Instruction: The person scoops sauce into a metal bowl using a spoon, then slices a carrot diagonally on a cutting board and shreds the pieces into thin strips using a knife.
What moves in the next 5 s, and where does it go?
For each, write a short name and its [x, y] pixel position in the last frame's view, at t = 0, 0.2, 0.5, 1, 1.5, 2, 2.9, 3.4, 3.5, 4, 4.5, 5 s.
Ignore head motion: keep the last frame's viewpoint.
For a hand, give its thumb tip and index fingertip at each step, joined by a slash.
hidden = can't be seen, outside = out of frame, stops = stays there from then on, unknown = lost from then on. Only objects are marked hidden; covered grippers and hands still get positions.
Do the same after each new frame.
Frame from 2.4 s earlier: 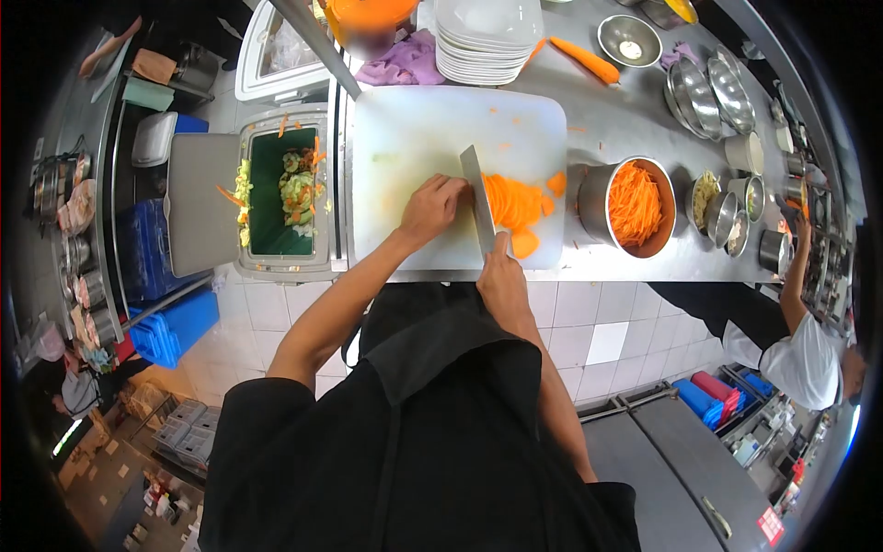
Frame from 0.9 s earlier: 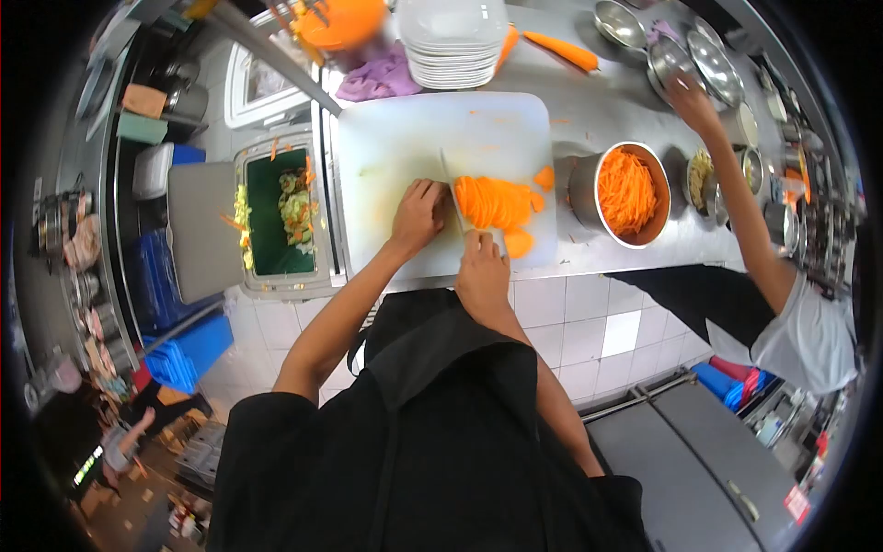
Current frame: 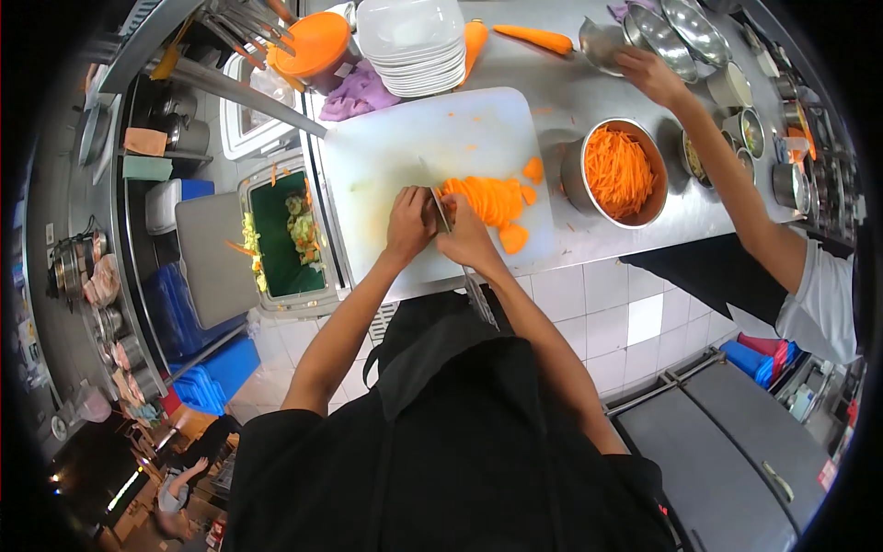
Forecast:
steel cleaver knife: [440, 211] [442, 210] [453, 205] [480, 183] [418, 133] [425, 129] stops
left hand: [429, 203]/[429, 192] [430, 201]/[430, 193] [433, 196]/[434, 191] [436, 198]/[435, 192] [456, 238]/[446, 212] [498, 233]/[508, 181] [514, 215]/[520, 180] [505, 216]/[510, 188] [507, 216]/[512, 189] [509, 217]/[519, 189] [508, 211]/[519, 183] [505, 214]/[511, 186]
right hand: [442, 229]/[448, 191] [445, 241]/[451, 209] [472, 262]/[480, 254] [518, 237]/[514, 216] [463, 129]/[437, 122] [509, 245]/[537, 228] [545, 239]/[551, 230] [528, 200]/[533, 201] [523, 200]/[528, 204] [519, 212]/[514, 217] [519, 199]/[527, 186] [521, 210]/[517, 189]

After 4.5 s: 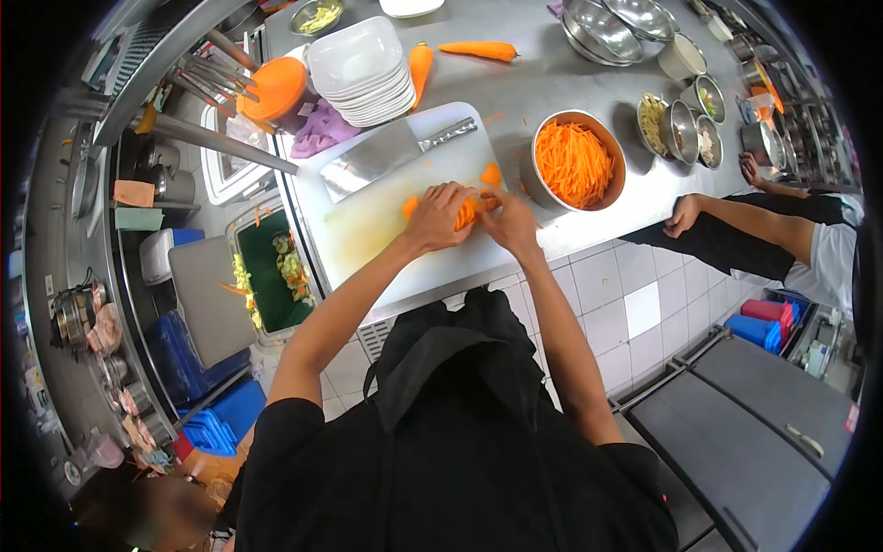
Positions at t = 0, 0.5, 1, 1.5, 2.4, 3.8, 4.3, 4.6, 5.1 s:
steel cleaver knife: [386, 155] [386, 155] [386, 155] [386, 155] [386, 155] [477, 158] [506, 183] stops
pile of carrot slices: [455, 211] [453, 213] [453, 209] [452, 215] [422, 233] [374, 256] [395, 249] stops
left hand: [471, 218]/[477, 189] [469, 222]/[469, 193] [475, 220]/[480, 185] [464, 232]/[467, 191] [435, 251]/[426, 207] [432, 208]/[439, 186] [438, 193]/[441, 169] [466, 221]/[464, 196] [472, 214]/[463, 211]
right hand: [481, 205]/[487, 192] [485, 216]/[478, 196] [480, 217]/[488, 206] [486, 189]/[497, 176] [472, 198]/[483, 171] [509, 199]/[514, 187] [527, 219]/[533, 222] [523, 222]/[528, 217] [522, 223]/[527, 216]

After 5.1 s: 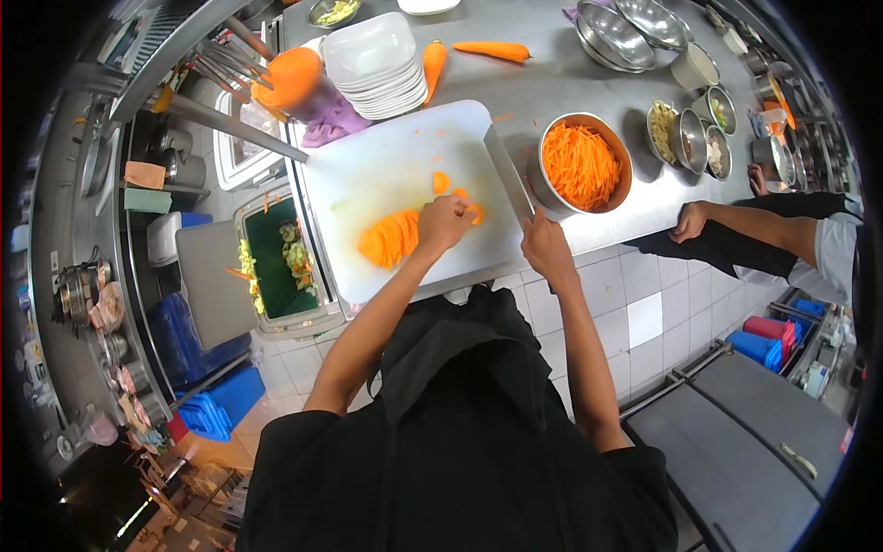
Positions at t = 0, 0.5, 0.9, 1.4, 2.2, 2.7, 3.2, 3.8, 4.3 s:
left hand: [477, 210]/[469, 207] [481, 217]/[481, 200] [440, 179]/[440, 164] [458, 188]/[451, 178] [466, 186]/[467, 178] [466, 188]/[470, 179] [453, 177]/[457, 165] [456, 171]/[461, 166] [479, 180]/[482, 181]

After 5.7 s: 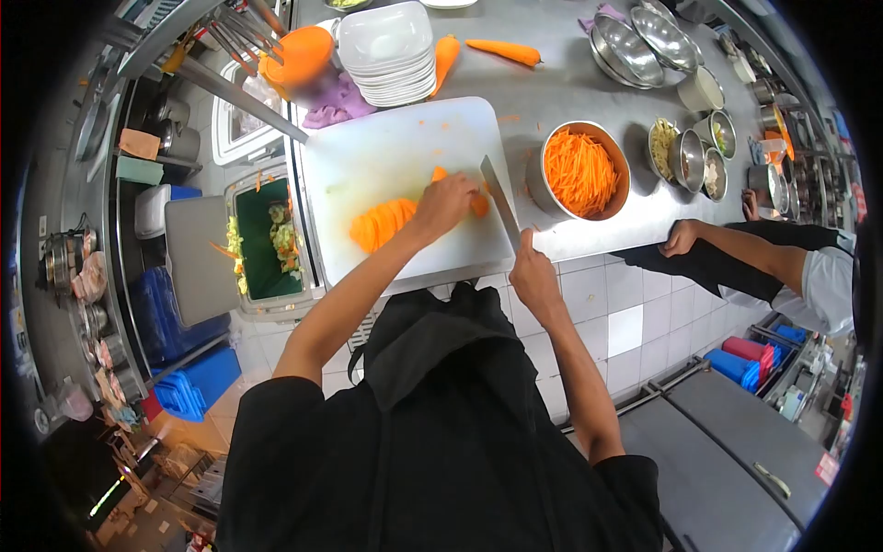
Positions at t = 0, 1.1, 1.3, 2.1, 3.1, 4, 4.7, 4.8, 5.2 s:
steel cleaver knife: [501, 204] [494, 219] [494, 219] [489, 219] [481, 222] [484, 227] [485, 211] stops
left hand: [470, 191]/[471, 193] [465, 205]/[470, 197] [464, 206]/[471, 197] [465, 207]/[467, 197] [454, 206]/[459, 196] [434, 174]/[442, 164] [453, 192]/[459, 187] stops
right hand: [520, 261]/[525, 239] [513, 268]/[517, 253] [511, 264]/[517, 253] [504, 268]/[511, 257] [497, 274]/[505, 263] [501, 275]/[509, 267] [503, 266]/[507, 248] [502, 268]/[505, 250] [500, 260]/[505, 246]

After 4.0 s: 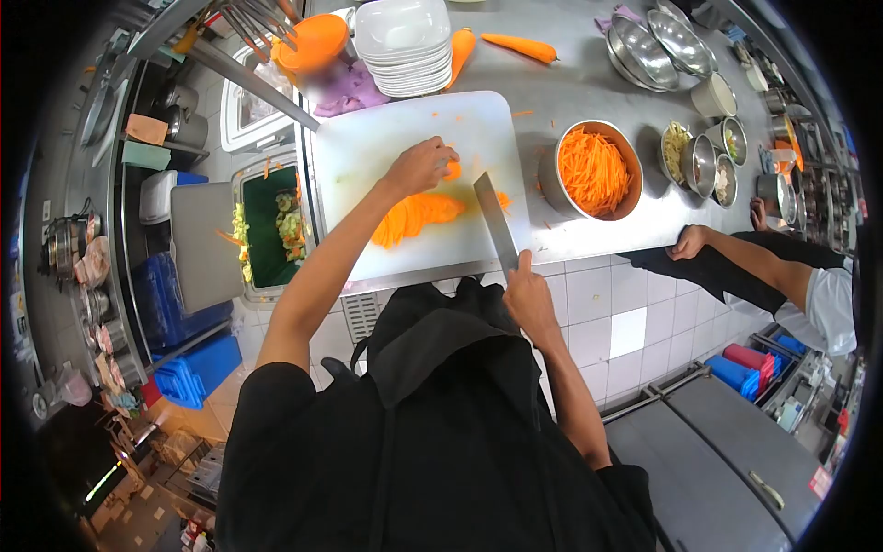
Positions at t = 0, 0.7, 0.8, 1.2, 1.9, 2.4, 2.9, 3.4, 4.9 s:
steel cleaver knife: [495, 222] [498, 206] [495, 207] [491, 206] [487, 207] [514, 223] [516, 235] [530, 255] [638, 225]
left hand: [447, 167]/[455, 157] [465, 185]/[471, 181] [464, 186]/[471, 182] [462, 185]/[470, 184] [458, 190]/[464, 184] [455, 151]/[478, 170] [477, 150]/[499, 180] [490, 150]/[485, 141] [635, 176]/[639, 157]
right hand: [511, 272]/[519, 263] [513, 262]/[519, 245] [512, 265]/[516, 246] [511, 257]/[516, 242] [503, 253]/[511, 242] [517, 258]/[524, 250] [521, 265]/[526, 265] [526, 281]/[529, 279] [630, 254]/[638, 251]

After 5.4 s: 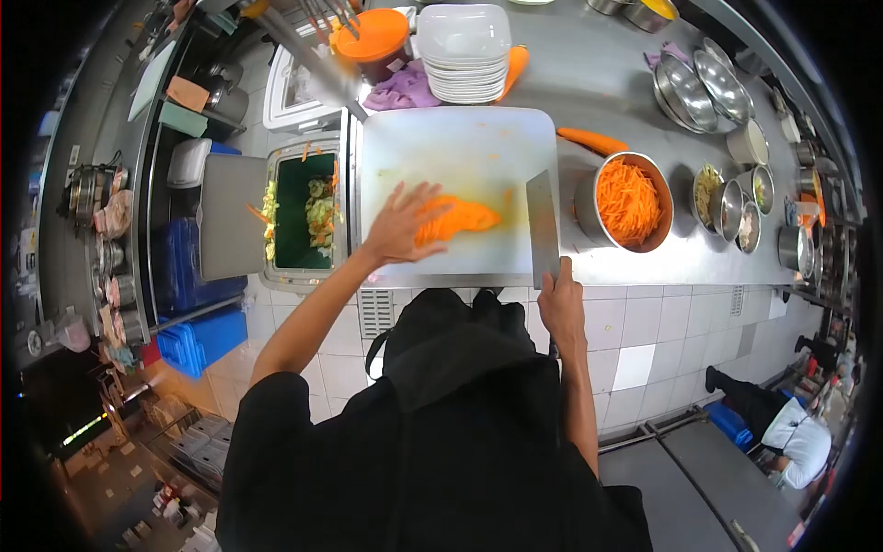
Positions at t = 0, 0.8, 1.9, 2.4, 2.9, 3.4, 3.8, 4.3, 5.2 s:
steel cleaver knife: [544, 230] [540, 217] [538, 217] [511, 227] [507, 231] [506, 228] [502, 224] [499, 224] [495, 221]
left hand: [441, 230]/[445, 195] [487, 228]/[496, 189] [484, 224]/[487, 195] [483, 214]/[489, 206] [482, 216]/[490, 206] [483, 214]/[490, 204] [485, 213]/[489, 200] [486, 214]/[484, 200] [480, 211]/[481, 202]
right hand: [547, 272]/[557, 265] [538, 259]/[551, 250] [539, 257]/[550, 249] [524, 289]/[526, 273] [520, 291]/[523, 272] [515, 278]/[524, 264] [518, 284]/[524, 262] [509, 281]/[516, 257] [507, 279]/[513, 256]

